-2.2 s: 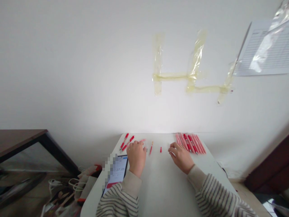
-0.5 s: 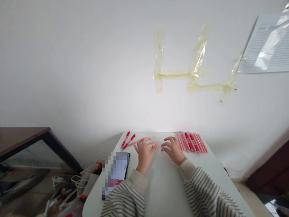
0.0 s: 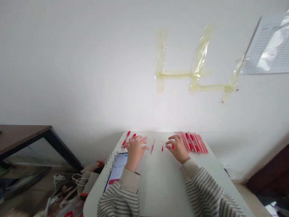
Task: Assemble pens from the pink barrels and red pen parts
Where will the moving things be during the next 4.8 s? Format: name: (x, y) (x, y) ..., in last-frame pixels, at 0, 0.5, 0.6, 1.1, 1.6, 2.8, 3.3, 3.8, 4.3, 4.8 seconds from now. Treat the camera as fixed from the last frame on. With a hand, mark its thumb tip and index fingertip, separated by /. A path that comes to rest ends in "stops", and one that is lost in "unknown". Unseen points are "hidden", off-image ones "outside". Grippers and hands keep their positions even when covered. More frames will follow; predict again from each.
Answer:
red pen grip sleeve: hidden (142, 151) (142, 150) (155, 143) (155, 143) (159, 147) (159, 146) (161, 144) stops
left hand: (146, 148)/(147, 144) (141, 150)/(141, 149) (142, 147)/(142, 147) (152, 141)/(152, 141) (151, 141)/(151, 141) (157, 147)/(157, 145) (157, 147)/(156, 145) (146, 146)/(147, 140) (143, 148)/(144, 147) (148, 145)/(149, 145)

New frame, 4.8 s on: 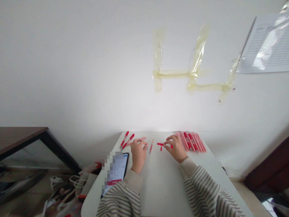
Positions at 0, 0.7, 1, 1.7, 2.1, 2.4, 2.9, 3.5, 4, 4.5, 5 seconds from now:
silver pen tip: (146, 145) (154, 145) (154, 145) (154, 146) (155, 145) (154, 145) (154, 145) stops
left hand: (147, 145)/(148, 145) (152, 143)/(152, 145) (153, 143)/(152, 145) (153, 144)/(153, 146) (154, 144)/(153, 141) (154, 146)/(154, 143) (153, 145)/(154, 145) (153, 146)/(154, 145) (154, 147)/(154, 147) stops
right hand: (164, 145)/(164, 145) (163, 146)/(162, 145) (163, 146)/(162, 145) (163, 146)/(162, 146) (163, 145)/(163, 145) (163, 145)/(163, 145) (163, 145)/(162, 146) (163, 146)/(162, 146) (163, 146)/(162, 147) (164, 148)/(163, 153) (163, 147)/(163, 151)

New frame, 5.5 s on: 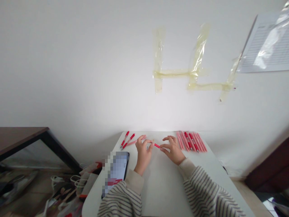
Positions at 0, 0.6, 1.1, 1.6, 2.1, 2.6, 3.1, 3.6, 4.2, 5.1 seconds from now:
red pen grip sleeve: (157, 146) (148, 145) (143, 145) hidden hidden hidden (145, 146) stops
silver pen tip: (153, 143) (146, 141) (142, 142) hidden hidden hidden hidden hidden hidden hidden
left hand: (152, 143)/(152, 143) (145, 141)/(146, 140) (141, 144)/(142, 143) (143, 144)/(143, 143) (142, 144)/(142, 142) (141, 145)/(141, 144) (143, 146)/(142, 145) (144, 147)/(143, 145) (145, 146)/(142, 139) (141, 140)/(137, 136)
right hand: (161, 149)/(159, 148) (166, 145)/(163, 145) (169, 146)/(166, 146) (169, 146)/(166, 146) (168, 146)/(166, 146) (168, 146)/(166, 145) (166, 147)/(163, 147) (159, 149)/(153, 146) (156, 149)/(153, 150) (156, 148)/(154, 150)

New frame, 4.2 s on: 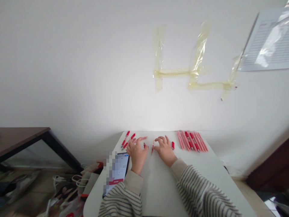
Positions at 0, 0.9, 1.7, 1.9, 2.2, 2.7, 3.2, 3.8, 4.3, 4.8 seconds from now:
red ink refill: (153, 147) (155, 149) (167, 147) (166, 147) (167, 146) (165, 146) (164, 146) (162, 148) (161, 148) (159, 149)
small metal spring: (148, 147) (148, 147) hidden hidden hidden (156, 146) (157, 147) (158, 148) hidden hidden
left hand: (145, 145)/(142, 139) (141, 140)/(137, 136) (148, 149)/(149, 148) (148, 149)/(148, 149) (147, 149)/(148, 151) (153, 147)/(154, 148) (155, 148)/(156, 149) stops
right hand: (156, 149)/(153, 149) (156, 148)/(154, 150) (169, 146)/(165, 147) (169, 145)/(166, 146) (169, 145)/(166, 146) (166, 145)/(164, 146) (166, 146)/(163, 146) (163, 148)/(161, 148) stops

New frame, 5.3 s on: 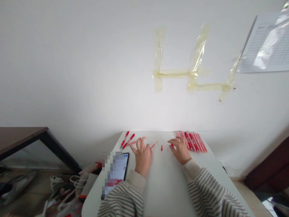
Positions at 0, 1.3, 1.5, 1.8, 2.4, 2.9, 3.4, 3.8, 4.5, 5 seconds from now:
red ink refill: (153, 145) hidden hidden hidden (157, 148) (158, 147) stops
left hand: (149, 149)/(150, 150) (162, 150)/(161, 148) (162, 149)/(161, 148) (159, 149)/(160, 149) (158, 149)/(159, 148) (160, 149)/(160, 148) (160, 150)/(161, 148) stops
right hand: (171, 145)/(168, 142) (170, 148)/(168, 149) (171, 146)/(169, 146) (171, 145)/(169, 146) (171, 146)/(169, 146) (170, 145)/(169, 146) (170, 146)/(168, 146) (169, 147)/(168, 147) stops

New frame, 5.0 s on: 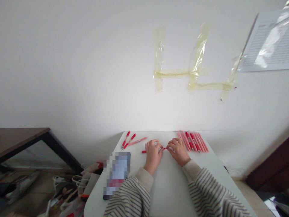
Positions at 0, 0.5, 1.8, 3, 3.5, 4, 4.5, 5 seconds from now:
red ink refill: (161, 148) (161, 147) (161, 147) (158, 145) (159, 146) (160, 147) (161, 145) (169, 140)
left hand: (162, 149)/(163, 148) (162, 149)/(163, 148) (163, 149)/(164, 148) (160, 147)/(160, 146) (160, 148)/(161, 146) (162, 149)/(162, 147) (163, 148)/(161, 146) (158, 149)/(156, 146)
right hand: (168, 148)/(167, 148) (169, 146)/(168, 147) (168, 146)/(167, 148) (175, 146)/(171, 146) (174, 144)/(171, 143) (172, 145)/(169, 145) (171, 145)/(168, 145) (171, 143)/(170, 141)

